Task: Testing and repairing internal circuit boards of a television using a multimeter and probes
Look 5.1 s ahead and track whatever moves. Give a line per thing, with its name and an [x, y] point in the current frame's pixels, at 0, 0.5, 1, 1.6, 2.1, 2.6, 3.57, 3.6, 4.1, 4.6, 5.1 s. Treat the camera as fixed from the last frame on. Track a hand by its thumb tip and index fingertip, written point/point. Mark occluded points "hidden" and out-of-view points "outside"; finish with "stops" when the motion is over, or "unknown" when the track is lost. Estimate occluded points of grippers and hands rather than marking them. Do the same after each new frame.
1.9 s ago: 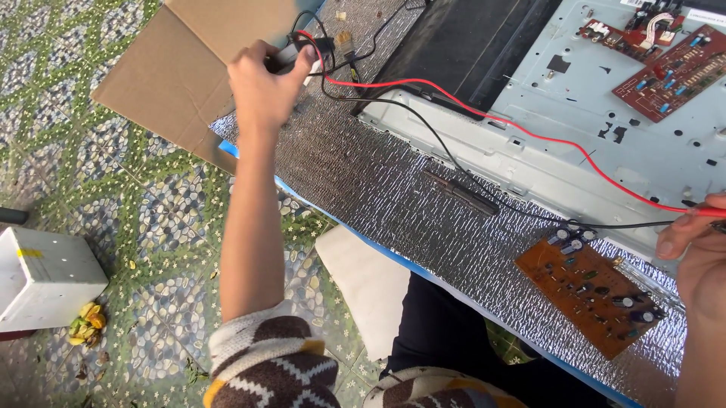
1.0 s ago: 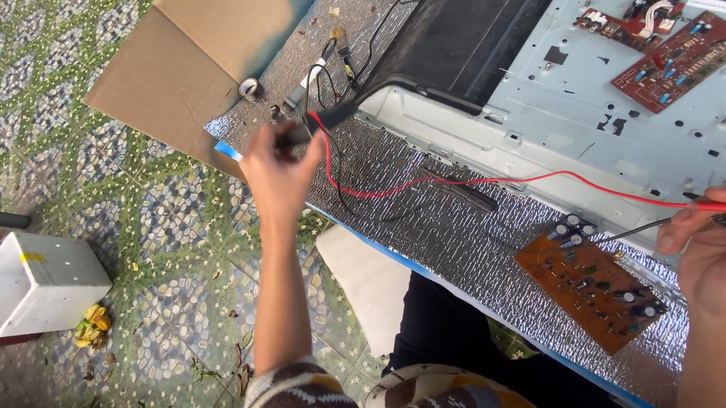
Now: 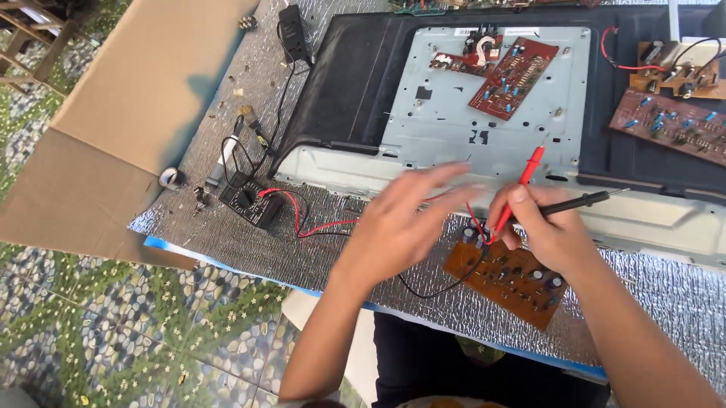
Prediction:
red test probe: [525, 176] [574, 155] [536, 17] [483, 24] [473, 41] [463, 18] [473, 38] stops
black test probe: [571, 204] [625, 185] [636, 139] [585, 151] [559, 128] [550, 14] [513, 34] [513, 33] [510, 41] stops
left hand: [442, 206]/[475, 183] [522, 189]/[571, 188] [527, 16]/outside [482, 18]/[481, 10] [481, 44]/[470, 43] [461, 24]/[459, 12] [475, 34]/[471, 28] stops
right hand: [511, 189]/[495, 225] [586, 147]/[538, 169] [604, 145]/[605, 132] [553, 178]/[560, 148] [547, 137]/[551, 116] [536, 19]/[537, 4] [516, 33]/[517, 29] [516, 32]/[517, 29] [516, 38]/[515, 38] stops

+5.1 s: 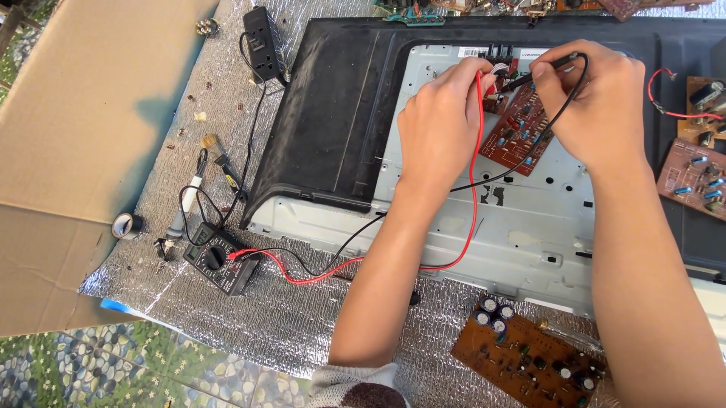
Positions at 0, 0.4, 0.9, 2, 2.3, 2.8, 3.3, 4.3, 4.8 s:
red test probe: [485, 83] [486, 83] [486, 85] [485, 86] [486, 86] [487, 88] [489, 87] [541, 62] [531, 57]
black test probe: [538, 71] [537, 73] [538, 72] [537, 73] [536, 73] [537, 73] [536, 75] [563, 60] [553, 58]
left hand: [490, 78]/[483, 75] [488, 78]/[481, 77] [488, 79]/[481, 78] [485, 80]/[478, 78] [487, 80]/[479, 80] [490, 80]/[481, 76] [491, 81]/[482, 76] [377, 45]/outside [318, 89]/outside
right hand: [544, 70]/[542, 70] [543, 71]/[543, 69] [544, 68]/[542, 68] [542, 71]/[542, 70] [543, 71]/[541, 70] [541, 71]/[542, 69] [542, 73]/[543, 70] [545, 80]/[541, 51] [540, 81]/[532, 55]

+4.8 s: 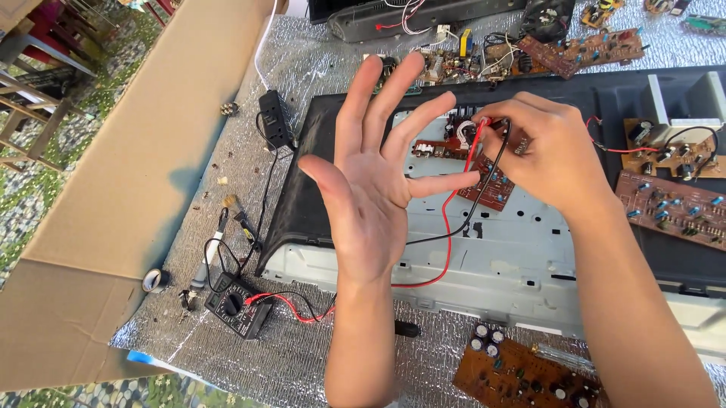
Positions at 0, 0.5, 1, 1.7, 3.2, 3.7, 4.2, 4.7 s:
left hand: [304, 165]/[374, 62] [306, 246]/[411, 79] [388, 316]/[339, 173] [198, 357]/[283, 127] unknown
right hand: [492, 141]/[482, 122] [494, 142]/[482, 119] [489, 126]/[477, 117] [486, 136]/[480, 120] [485, 145]/[476, 129] [487, 145]/[475, 129] [492, 142]/[479, 126] [498, 139]/[487, 122]

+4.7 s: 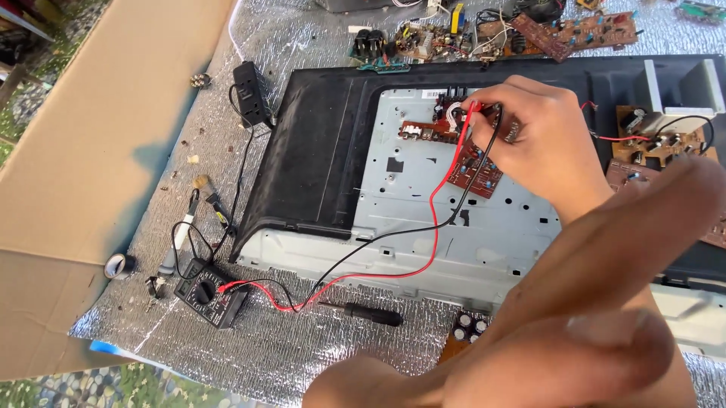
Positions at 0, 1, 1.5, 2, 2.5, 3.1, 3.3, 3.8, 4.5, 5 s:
red test probe: [474, 108] [466, 106] [461, 112] [458, 118] [424, 106] [419, 117] [424, 119] stops
black test probe: [491, 110] [482, 110] [476, 117] [471, 121] [461, 116] [472, 111] [477, 116] stops
left hand: outside [551, 344]/[516, 195] [481, 244]/[434, 68] [424, 137]/[425, 92] [429, 120]/[427, 103] [418, 119]/[417, 110] [423, 120]/[422, 111] [425, 123]/[424, 114] stops
right hand: [483, 125]/[472, 106] [480, 130]/[469, 103] [470, 133]/[463, 112] [464, 132]/[450, 112] [457, 127]/[449, 103] [477, 113]/[473, 104] [476, 119]/[476, 111] stops

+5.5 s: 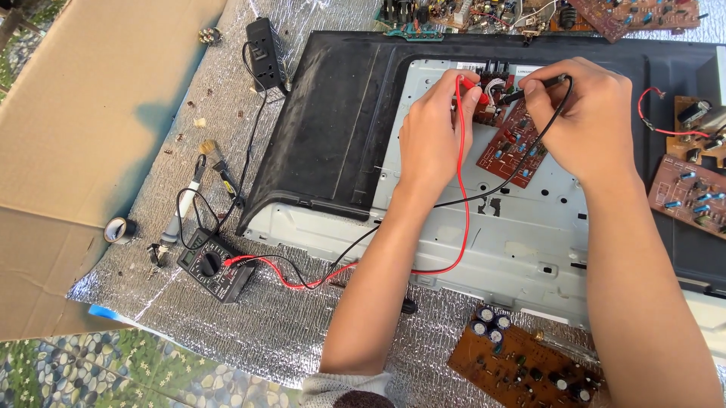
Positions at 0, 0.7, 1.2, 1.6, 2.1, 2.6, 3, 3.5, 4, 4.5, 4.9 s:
red test probe: [474, 91] [475, 92] [478, 93] [478, 93] [477, 94] [496, 74] [502, 79] [497, 75] [498, 74] [498, 82] [497, 80]
black test probe: [532, 90] [531, 91] [533, 92] [532, 92] [531, 93] [537, 83] [538, 81] [538, 81] [543, 79] [549, 84] [547, 84]
left hand: [473, 93]/[474, 87] [474, 94]/[475, 88] [474, 95]/[476, 88] [474, 96]/[478, 87] [476, 95]/[478, 87] [498, 82]/[503, 66] [499, 86]/[504, 72] [495, 79]/[499, 71] stops
right hand: [533, 88]/[533, 83] [534, 91]/[532, 84] [533, 94]/[531, 87] [533, 93]/[531, 86] [533, 93]/[531, 87] [546, 87]/[540, 74] [546, 87]/[540, 72] [545, 86]/[539, 73] [549, 85]/[543, 73] [555, 78]/[553, 78] [553, 83]/[549, 78]

